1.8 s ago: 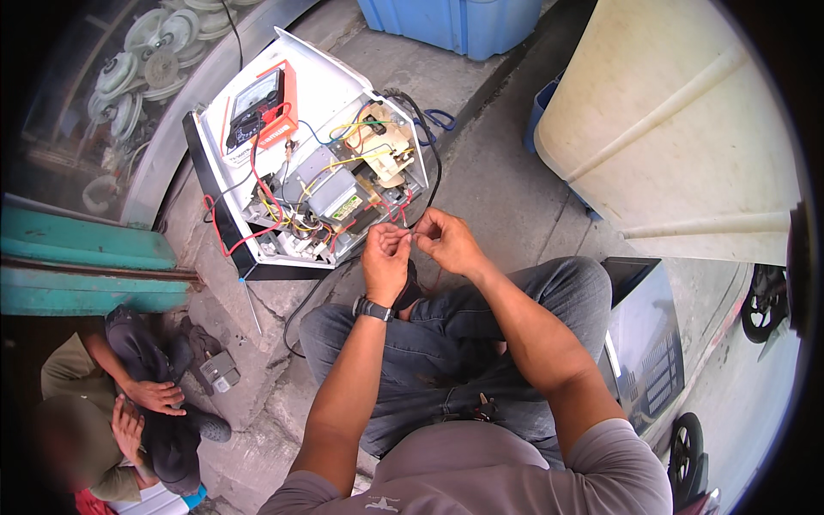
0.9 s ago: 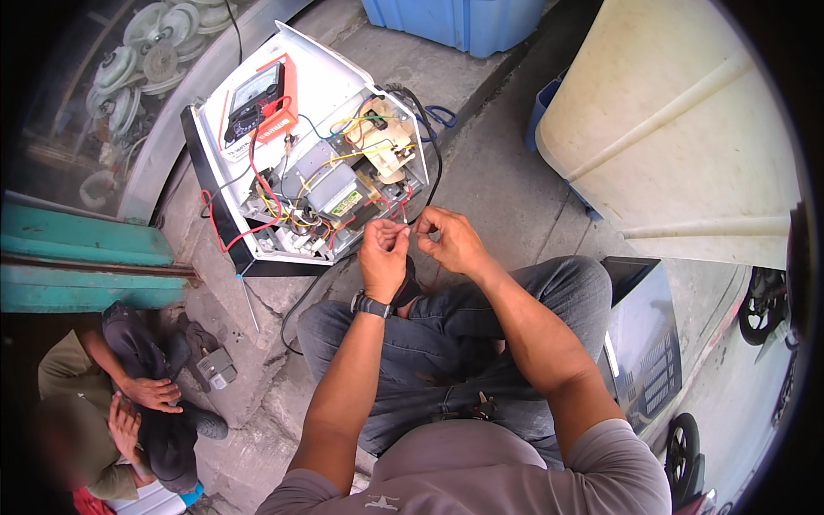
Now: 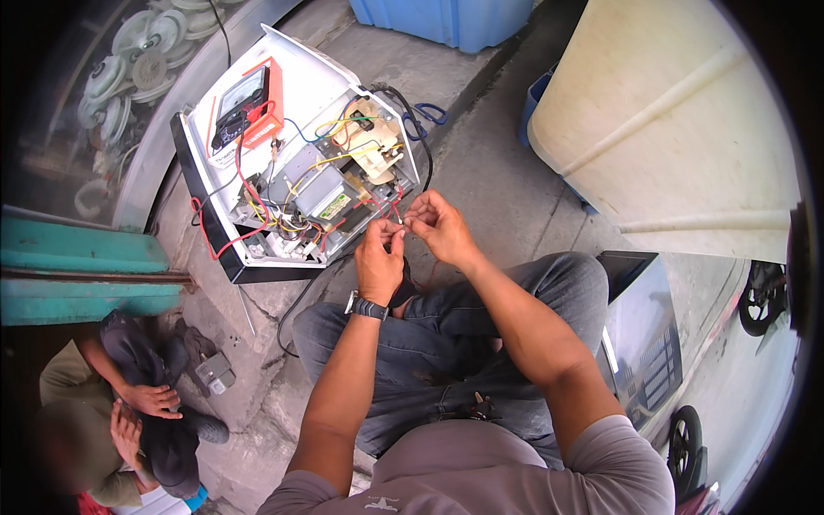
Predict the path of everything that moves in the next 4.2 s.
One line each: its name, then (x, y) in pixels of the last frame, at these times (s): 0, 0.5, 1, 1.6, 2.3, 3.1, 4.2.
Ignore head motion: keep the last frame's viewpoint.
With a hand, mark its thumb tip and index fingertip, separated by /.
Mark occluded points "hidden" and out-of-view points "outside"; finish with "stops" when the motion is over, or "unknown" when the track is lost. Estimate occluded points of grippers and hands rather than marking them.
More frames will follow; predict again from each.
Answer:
right hand: (407, 221)/(411, 211) (405, 233)/(406, 228) (410, 239)/(409, 231) (406, 230)/(407, 221) (407, 237)/(411, 231) (413, 239)/(412, 230) (410, 227)/(410, 218)

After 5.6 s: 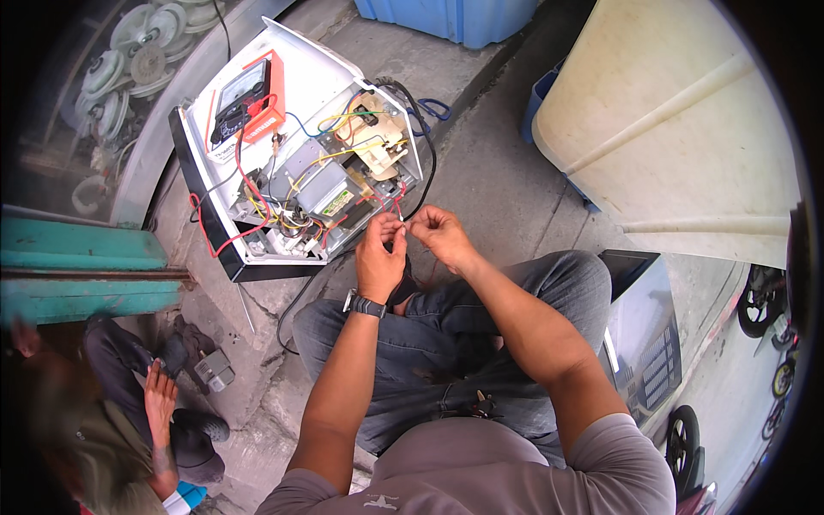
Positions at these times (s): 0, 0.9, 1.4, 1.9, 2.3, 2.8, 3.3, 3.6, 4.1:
thin reddish wire piece: (407, 225) (407, 231) (409, 234) (414, 241) (422, 243) (420, 238) (402, 225) (419, 239) (417, 235)
left hand: (401, 230)/(393, 218) (402, 229)/(404, 229) (402, 227)/(404, 227) (402, 228)/(404, 226) (397, 227)/(399, 231) (403, 227)/(407, 227) stops

